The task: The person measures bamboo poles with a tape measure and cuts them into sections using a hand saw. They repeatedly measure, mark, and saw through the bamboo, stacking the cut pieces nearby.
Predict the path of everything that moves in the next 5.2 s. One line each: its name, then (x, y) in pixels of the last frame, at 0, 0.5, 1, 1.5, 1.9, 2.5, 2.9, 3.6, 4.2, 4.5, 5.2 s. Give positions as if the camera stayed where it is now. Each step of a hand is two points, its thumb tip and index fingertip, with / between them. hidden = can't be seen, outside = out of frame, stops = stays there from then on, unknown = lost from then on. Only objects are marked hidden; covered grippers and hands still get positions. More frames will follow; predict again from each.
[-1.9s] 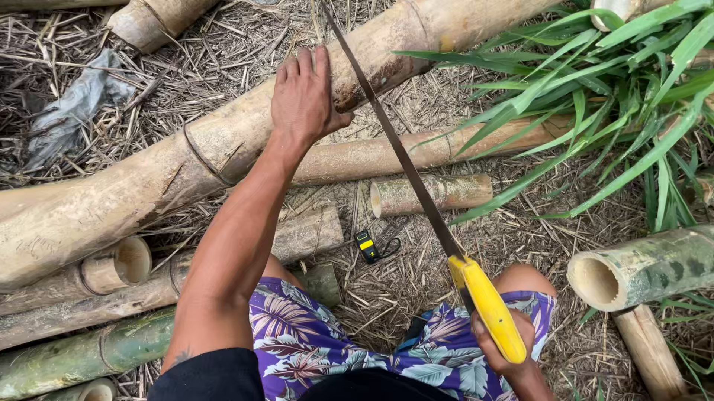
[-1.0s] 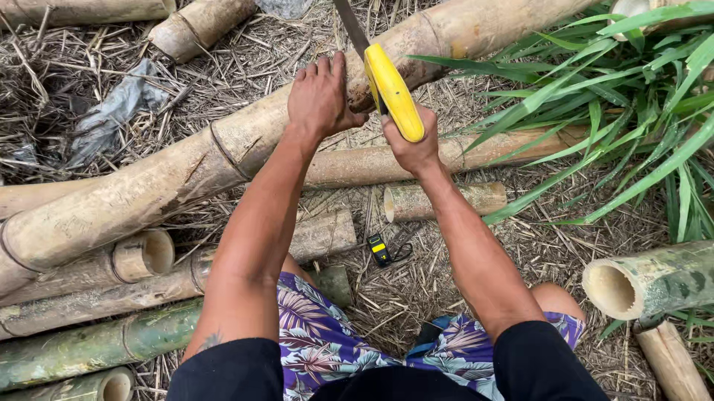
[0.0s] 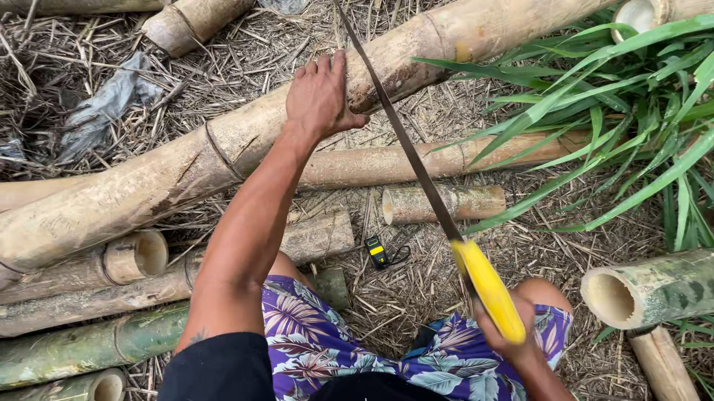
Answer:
hand saw with yellow handle: (437, 204) (458, 233) (431, 176) (396, 97) (400, 122) (418, 171) (441, 225) (447, 203) (465, 233) (407, 103) (439, 180)
left hand: (365, 126)/(332, 50) (367, 122)/(337, 52) (371, 123)/(341, 49) (373, 127)/(343, 53) (374, 136)/(342, 61) (368, 132)/(335, 64) (359, 122)/(326, 50) (373, 126)/(340, 48) (376, 129)/(347, 53) (379, 124)/(352, 44) (380, 124)/(352, 53)
right hand: (478, 303)/(477, 290) (498, 336)/(495, 321) (462, 265)/(466, 270) (417, 171)/(419, 173) (425, 198)/(432, 205) (441, 224)/(444, 220) (480, 320)/(478, 314) (487, 296)/(482, 283) (501, 322)/(500, 303) (429, 178)/(431, 181) (469, 269)/(471, 273)

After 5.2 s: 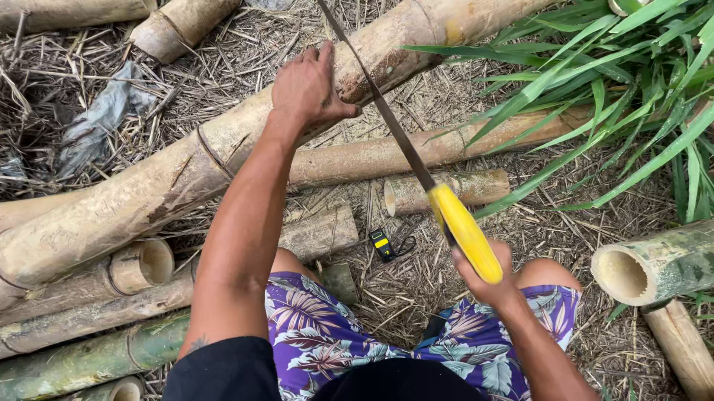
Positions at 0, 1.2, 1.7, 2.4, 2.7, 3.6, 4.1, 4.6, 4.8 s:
hand saw with yellow handle: (418, 167) (423, 175) (356, 71) (431, 194) (426, 180) (381, 110) (344, 67) stops
long thick tan bamboo pole: (266, 120) (263, 124) (259, 110) (253, 127) (262, 125) (259, 124) (247, 128) (254, 140) (253, 129)
left hand: (356, 116)/(322, 49) (357, 121)/(321, 48) (343, 113)/(311, 33) (319, 139)/(297, 62) (327, 141)/(305, 63) (324, 136)/(301, 62) (305, 130)/(287, 65) (305, 137)/(291, 76) (334, 141)/(310, 66)
right hand: (454, 252)/(457, 256) (465, 266)/(466, 269) (381, 133)/(384, 141) (479, 288)/(483, 286) (474, 265)/(471, 257) (414, 185)/(420, 190) (378, 136)/(382, 144) stops

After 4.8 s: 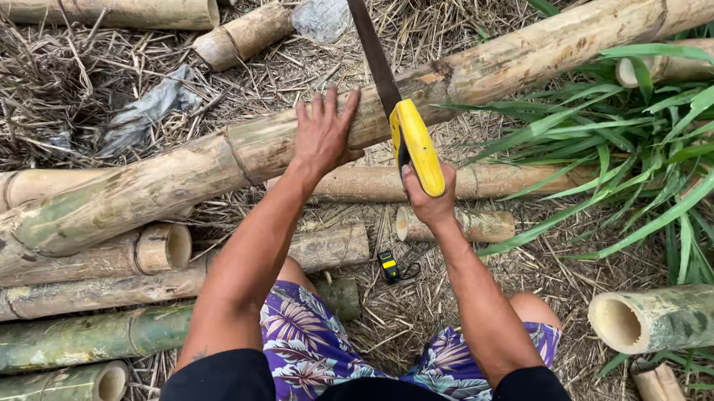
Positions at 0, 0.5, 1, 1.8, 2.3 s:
hand saw with yellow handle: (389, 96) (415, 170) (407, 167) (391, 113) (400, 113)
long thick tan bamboo pole: (290, 136) (294, 128) (288, 125) (284, 121) (292, 122)
left hand: (363, 160)/(353, 87) (359, 132)/(337, 78) (370, 105)/(343, 73) (375, 99)/(339, 70) (387, 102)/(352, 65)
right hand: (411, 166)/(412, 171) (435, 247)/(437, 247) (426, 241)/(428, 242) (406, 188)/(405, 191) (414, 182)/(417, 192)

